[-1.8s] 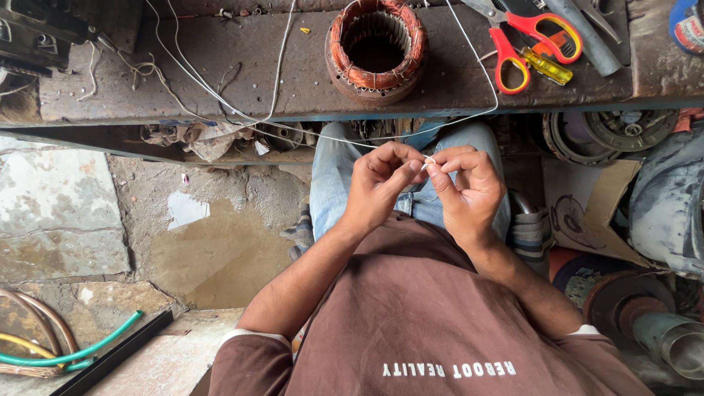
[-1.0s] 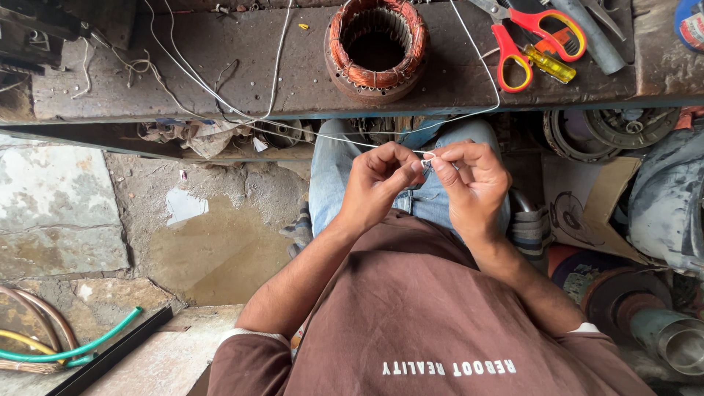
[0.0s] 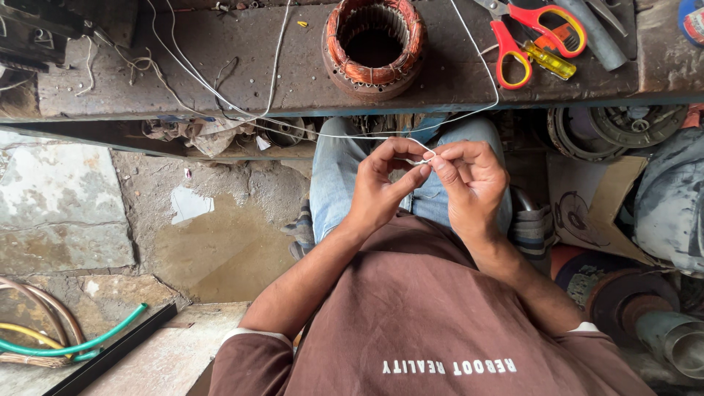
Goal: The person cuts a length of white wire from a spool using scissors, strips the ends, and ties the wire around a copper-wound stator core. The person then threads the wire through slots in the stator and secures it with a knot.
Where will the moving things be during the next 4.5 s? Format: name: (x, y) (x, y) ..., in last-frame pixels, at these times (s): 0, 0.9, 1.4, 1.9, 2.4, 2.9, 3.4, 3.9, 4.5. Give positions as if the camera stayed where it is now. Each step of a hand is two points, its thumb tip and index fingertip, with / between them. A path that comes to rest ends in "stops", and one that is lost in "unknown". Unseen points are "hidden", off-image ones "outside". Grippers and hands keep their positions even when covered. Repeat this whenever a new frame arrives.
white wire: (368, 137) (369, 143) (367, 143) (366, 145) (367, 139) (367, 136) (365, 137) (355, 148) (355, 150)
left hand: (428, 169)/(425, 155) (424, 173)/(419, 163) (427, 177)/(422, 166) (417, 173)/(413, 177) (416, 173)/(417, 170) (413, 174)/(413, 180) (407, 178)/(410, 179) (388, 171)/(384, 169) (412, 170)/(395, 173)
right hand: (438, 161)/(446, 155) (446, 158)/(457, 149) (444, 155)/(453, 147) (445, 154)/(461, 149) (456, 146)/(472, 141) (461, 144)/(482, 138) (429, 171)/(440, 151) (437, 163)/(438, 159) (434, 173)/(430, 163)

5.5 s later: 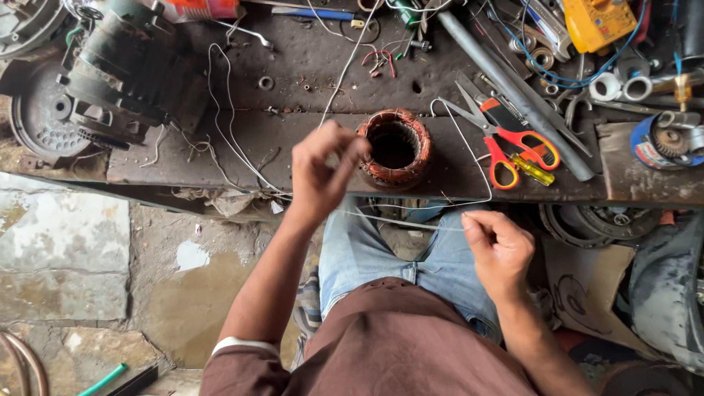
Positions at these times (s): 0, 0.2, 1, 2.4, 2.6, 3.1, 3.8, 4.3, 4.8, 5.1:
white wire: (368, 217) (361, 217) (361, 223) (318, 183) (312, 189) (336, 231) (375, 195) (379, 193) (355, 223) (324, 243)
left hand: (365, 152)/(362, 153) (344, 144)/(340, 147) (366, 164)/(357, 162) (14, 211)/(42, 194) outside (19, 323)/(17, 325) (376, 210)/(353, 201) (372, 205)/(368, 208) (292, 287)/(287, 281) (195, 345)/(199, 346)
right hand: (463, 223)/(463, 219) (443, 217)/(445, 212) (422, 207)/(426, 206) (402, 255)/(402, 230) (383, 249)/(379, 225) (385, 243)/(381, 250) (421, 258)/(424, 249) (406, 257)/(406, 252) (406, 246)/(412, 227) (401, 251)/(412, 221)

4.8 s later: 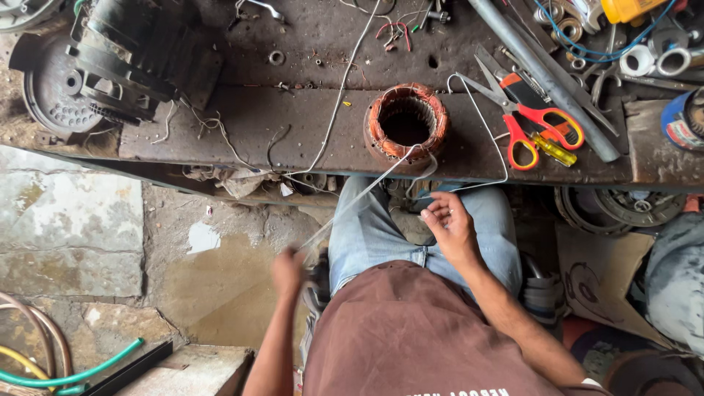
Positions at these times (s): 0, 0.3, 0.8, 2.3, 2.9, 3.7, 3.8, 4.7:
white wire: (368, 189) (335, 208) (402, 160) (395, 135) (340, 167) (402, 146) (403, 143) (445, 154)
left hand: (302, 250)/(296, 244) (206, 300)/(209, 301) (399, 189)/(390, 179) (359, 157)/(358, 157) (147, 210)/(162, 214) (388, 169)/(376, 163) (382, 167)/(376, 163) (404, 149)/(402, 158)
right hand: (422, 214)/(429, 195) (417, 218)/(431, 187) (426, 230)/(428, 184) (430, 250)/(427, 248) (471, 221)/(459, 217) (428, 175)/(433, 176) (431, 180)/(434, 179) (474, 169)/(473, 176)

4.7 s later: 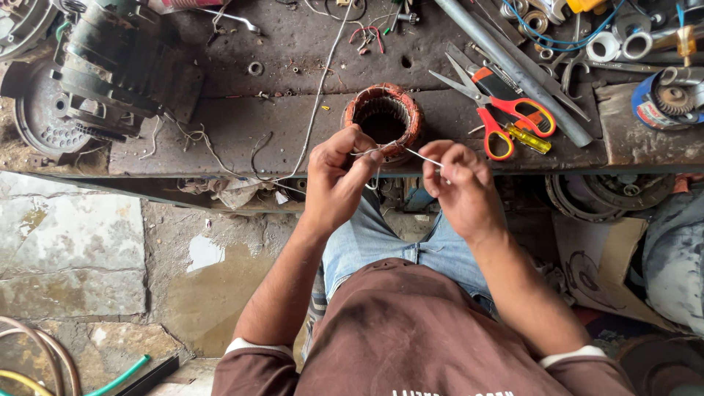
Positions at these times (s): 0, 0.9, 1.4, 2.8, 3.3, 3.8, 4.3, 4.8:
white wire: (416, 154) (425, 150) (445, 151) (410, 157) (370, 115) (367, 86) (379, 103) (390, 118)
left hand: (374, 152)/(373, 161) (424, 160)/(413, 161) (436, 160)/(439, 152) (352, 111)/(350, 107) unknown
right hand: (447, 167)/(446, 174) (418, 140)/(415, 130) (415, 144)/(415, 137) (419, 139)/(425, 133) (417, 140)/(419, 130) (419, 137)/(417, 123) (424, 133)/(424, 122) (422, 133)/(423, 125)

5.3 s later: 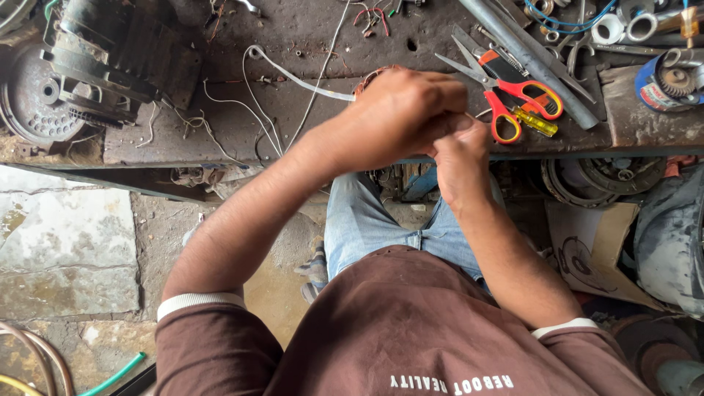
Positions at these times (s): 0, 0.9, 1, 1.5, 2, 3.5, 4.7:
white wire: (319, 90) (309, 131) (311, 132) stops
copper-wound stator core: (372, 81) (372, 81) (372, 81) (394, 100) (391, 119) stops
left hand: (460, 124)/(444, 109) (411, 132)/(410, 120) (414, 137)/(413, 126) (406, 150)/(396, 133) (405, 151)/(400, 137) (418, 134)/(415, 126) (398, 162)/(412, 143)
right hand: (425, 118)/(425, 116) (430, 113)/(423, 118) (430, 115)/(424, 118) (424, 135)/(426, 129) (424, 148)/(425, 147) (410, 146)/(413, 148) (424, 145)/(427, 131)

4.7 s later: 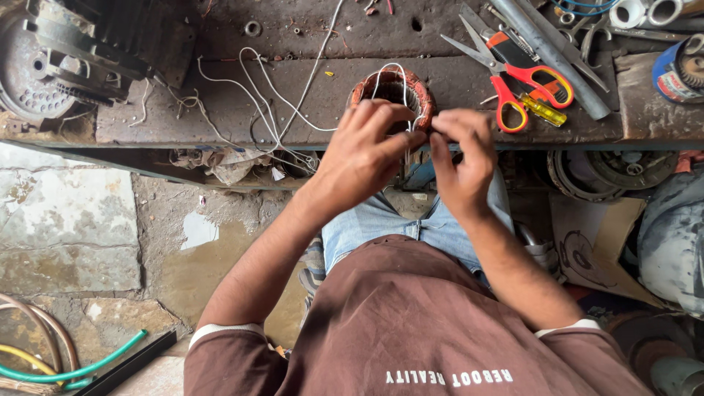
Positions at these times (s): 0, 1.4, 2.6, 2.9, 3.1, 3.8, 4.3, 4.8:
left hand: (402, 153)/(418, 133) (415, 186)/(406, 180) (399, 166)/(388, 159) (399, 166)/(389, 159) (406, 160)/(398, 154) (412, 154)/(413, 150) stops
right hand: (430, 136)/(434, 121) (426, 138)/(428, 128) (412, 149)/(418, 145) (416, 144)/(425, 143) (417, 144)/(424, 144) (414, 148)/(419, 149) (419, 145)/(424, 140) (414, 145)/(416, 137)

